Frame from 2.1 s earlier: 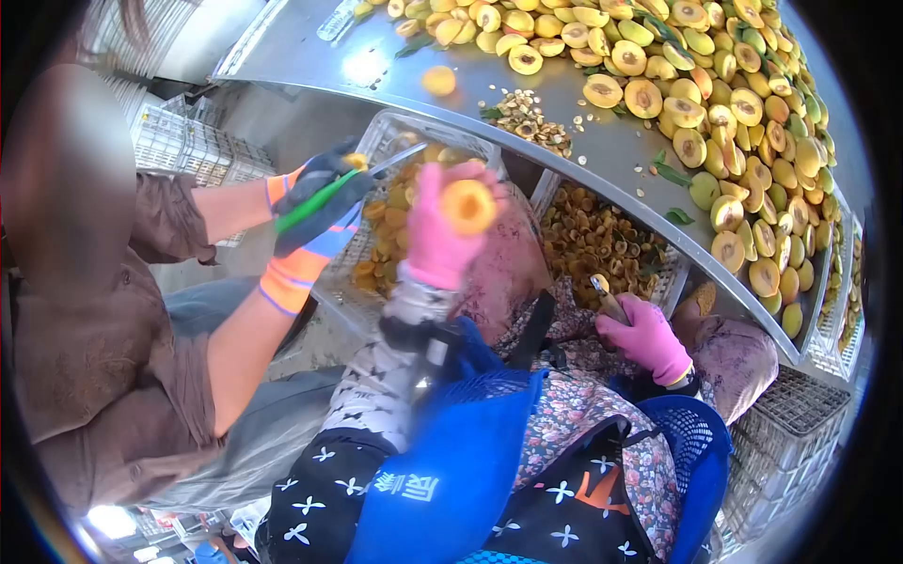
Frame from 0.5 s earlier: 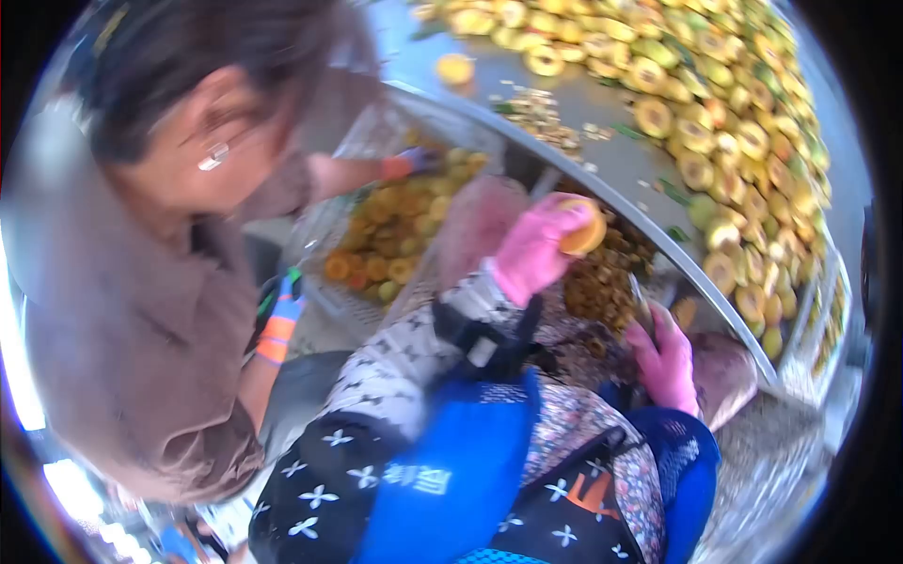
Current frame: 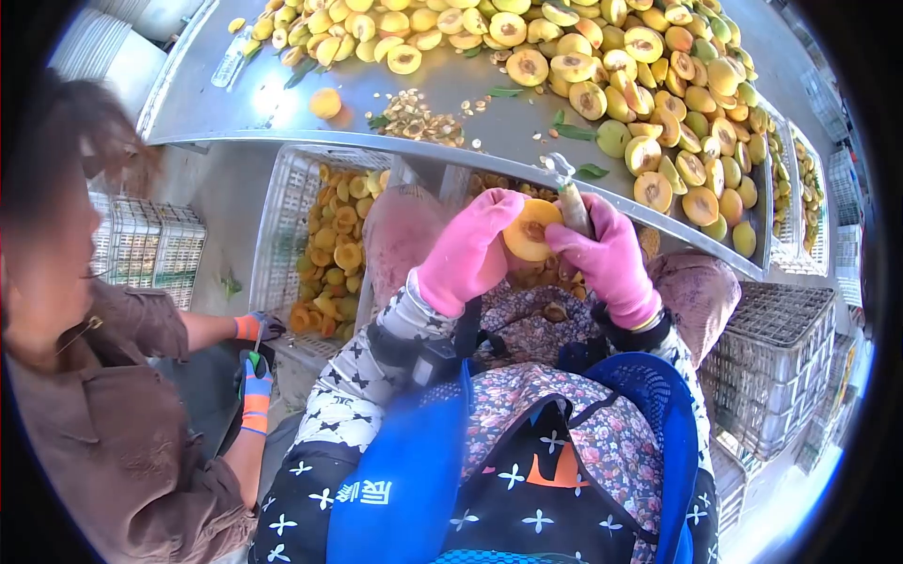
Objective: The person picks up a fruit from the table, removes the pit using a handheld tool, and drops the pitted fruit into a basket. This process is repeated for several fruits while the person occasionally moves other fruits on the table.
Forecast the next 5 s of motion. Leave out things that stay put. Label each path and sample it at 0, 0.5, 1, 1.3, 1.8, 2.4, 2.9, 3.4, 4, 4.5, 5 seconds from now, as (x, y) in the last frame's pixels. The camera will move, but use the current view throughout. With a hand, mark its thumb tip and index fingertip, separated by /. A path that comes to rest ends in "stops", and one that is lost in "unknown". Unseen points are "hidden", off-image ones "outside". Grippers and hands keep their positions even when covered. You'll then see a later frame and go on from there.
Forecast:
metal pitting tool with wooden handle: (570, 197) (547, 235) (544, 237) (537, 249) (538, 262) (561, 291) (595, 288) (624, 223) (622, 221) (594, 230) (581, 246)
yellow peach half: (533, 230) (518, 205) (519, 217) (519, 217) (532, 224) hidden hidden hidden hidden hidden hidden
yellow peach half: (642, 155) (642, 155) (642, 155) (642, 155) (642, 155) (642, 155) (647, 156) (596, 196) (590, 187) (582, 206) (573, 212)
left hand: (521, 227)/(530, 191) (498, 197)/(525, 162) (518, 197)/(523, 181) (511, 179)/(532, 185) (514, 150)/(553, 203) (427, 127)/(435, 111) (644, 168)/(645, 137) (589, 173)/(609, 154) (570, 164)/(595, 133) (588, 179)/(592, 161) (574, 175)/(578, 174)
right hand: (551, 234)/(552, 210) (544, 252)/(557, 228) (551, 260)/(560, 232) (532, 273)/(544, 255) (527, 300)/(529, 307) (564, 313)/(578, 298) (596, 305)/(607, 294) (608, 244)/(623, 218) (613, 240)/(630, 218) (593, 254)/(608, 225) (573, 273)/(587, 253)

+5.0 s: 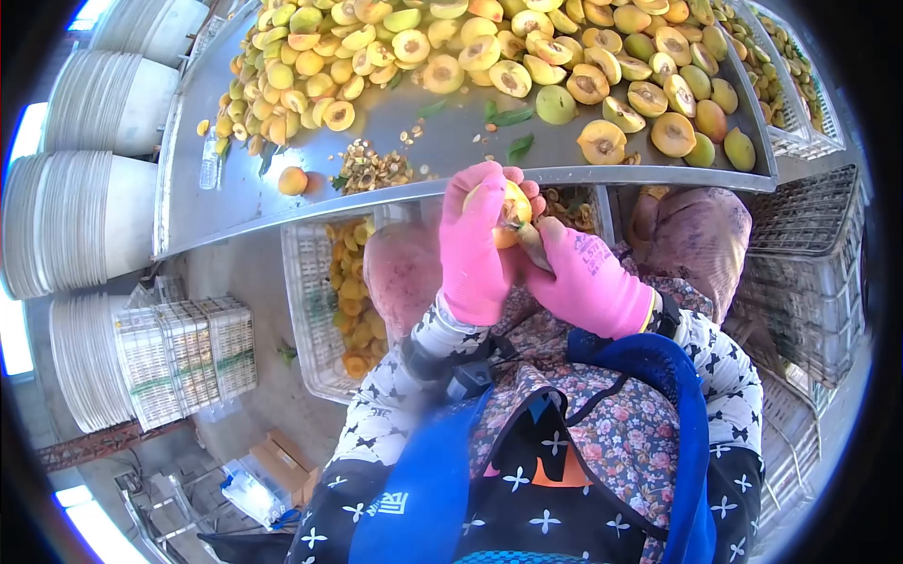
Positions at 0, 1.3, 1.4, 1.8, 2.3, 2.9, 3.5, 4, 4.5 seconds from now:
metal pitting tool with wooden handle: (531, 240) (530, 257) (532, 261) (513, 318) (546, 258) (567, 288) (571, 218) (547, 229) (520, 238)
yellow peach half: (502, 213) (516, 219) (518, 224) (461, 224) hidden hidden hidden hidden hidden
yellow peach half: (602, 142) (602, 142) (602, 142) (602, 142) (602, 142) (609, 139) (531, 196) (510, 209) (503, 200)
left hand: (481, 180)/(494, 173) (484, 167)/(521, 187) (490, 171)/(526, 191) (413, 176)/(472, 180) (517, 252)/(531, 209) (620, 151)/(597, 126) (514, 174)/(536, 143) (515, 188)/(523, 171) (479, 173)/(497, 157)
right hand: (531, 270)/(540, 245) (524, 299)/(527, 300) (531, 309)/(532, 307) (519, 364)/(522, 353) (546, 280)/(550, 253) (593, 303)/(592, 289) (569, 242)/(581, 197) (562, 255)/(562, 228) (507, 262)/(526, 245)

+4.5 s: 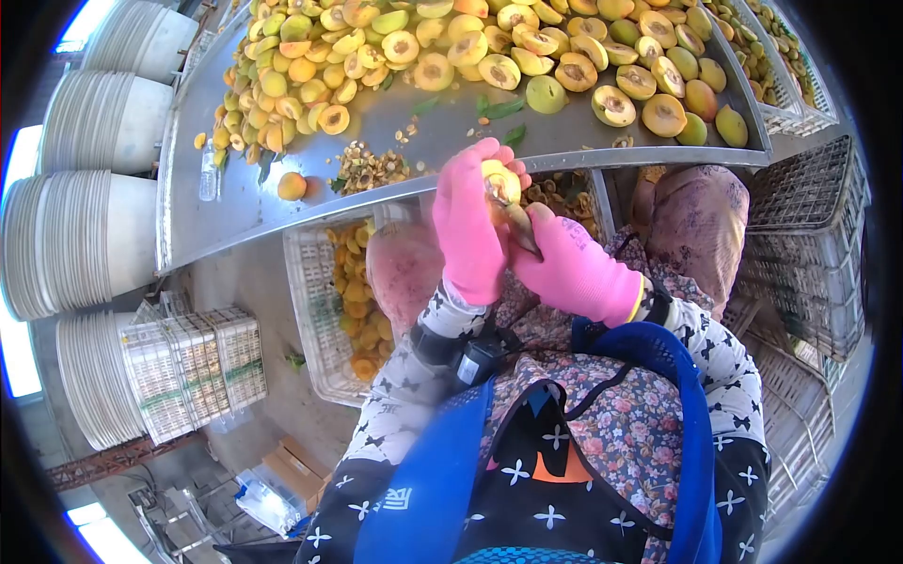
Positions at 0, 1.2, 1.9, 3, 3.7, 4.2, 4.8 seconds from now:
metal pitting tool with wooden handle: (518, 224) (529, 281) (618, 218) (556, 205) (538, 217) (528, 229) (519, 243)
yellow peach half: (498, 186) (376, 244) hidden hidden hidden hidden hidden
yellow peach half: (614, 106) (614, 106) (620, 111) (495, 170) (511, 190) (510, 188) (502, 198)
left hand: (472, 161)/(490, 146) (383, 220)/(400, 208) (626, 122)/(608, 87) (459, 148)/(486, 130) (499, 170)/(504, 152) (469, 139)/(518, 155) (459, 146)/(512, 163)
right hand: (506, 249)/(524, 231) (538, 316)/(539, 316) (613, 266)/(605, 246) (548, 229)/(566, 204) (538, 243)/(548, 223) (511, 255)/(511, 233) (515, 287)/(516, 290)

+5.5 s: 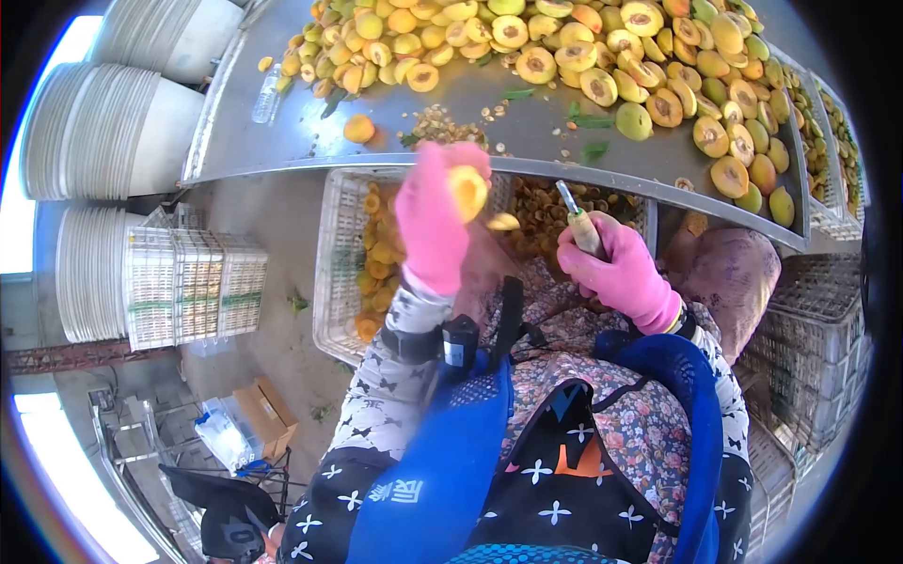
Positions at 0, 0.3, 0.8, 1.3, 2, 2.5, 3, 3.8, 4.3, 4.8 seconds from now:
metal pitting tool with wooden handle: (580, 224) (619, 214) (654, 204) (624, 208) (618, 223) (604, 229) (603, 234) (597, 277) (612, 245) (712, 186)
yellow peach half: (466, 193) (387, 210) hidden hidden hidden hidden hidden hidden hidden hidden
yellow peach half: (535, 65) (535, 65) (542, 76) (600, 179) (609, 195) (614, 188) (611, 196) (547, 182) hidden hidden
yellow peach half: (598, 86) (598, 86) (598, 86) (598, 86) (598, 86) (598, 86) (598, 86) (598, 86) (598, 86) (605, 114)
left hand: (444, 156)/(473, 156) (386, 179)/(382, 152) (550, 75)/(531, 63) (600, 170)/(607, 146) (616, 180)/(614, 172) (599, 147)/(614, 160) (581, 142)/(613, 167) (516, 121)/(561, 154) (617, 91)/(613, 61) (545, 119)/(530, 97)
right hand: (566, 253)/(569, 250) (599, 240)/(605, 238) (637, 222)/(635, 213) (611, 232)/(630, 207) (618, 244)/(632, 228) (592, 249)/(605, 242) (595, 262)/(596, 258) (602, 306)/(607, 301) (612, 276)/(612, 271) (687, 204)/(684, 201)

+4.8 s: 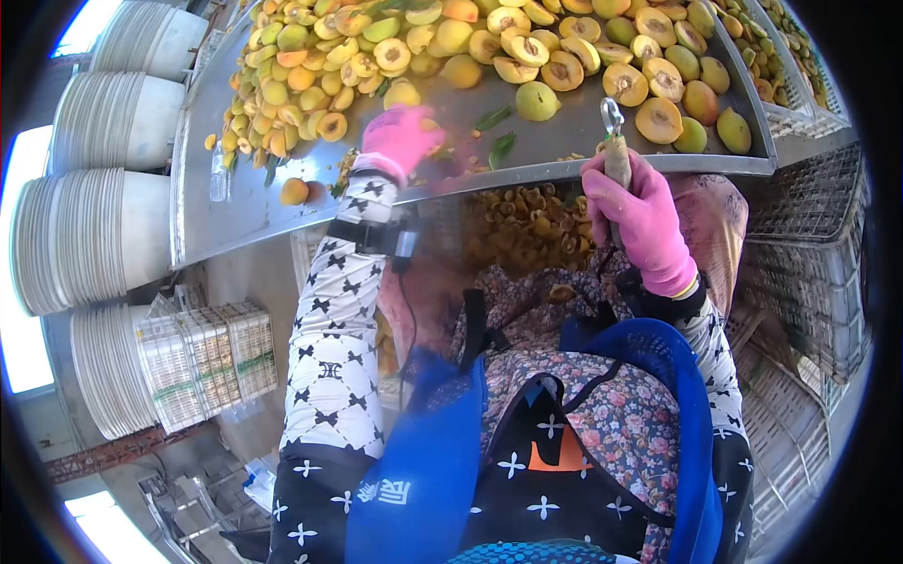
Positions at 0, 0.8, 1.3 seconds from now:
metal pitting tool with wooden handle: (617, 149) (568, 184) (532, 216)
yellow peach half: (491, 107) (497, 194) (494, 200)
left hand: (441, 133)/(425, 115) (455, 157)/(509, 140) (467, 159)/(506, 154)
right hand: (589, 181)/(589, 178) (552, 203)/(562, 166) (536, 235)/(544, 210)

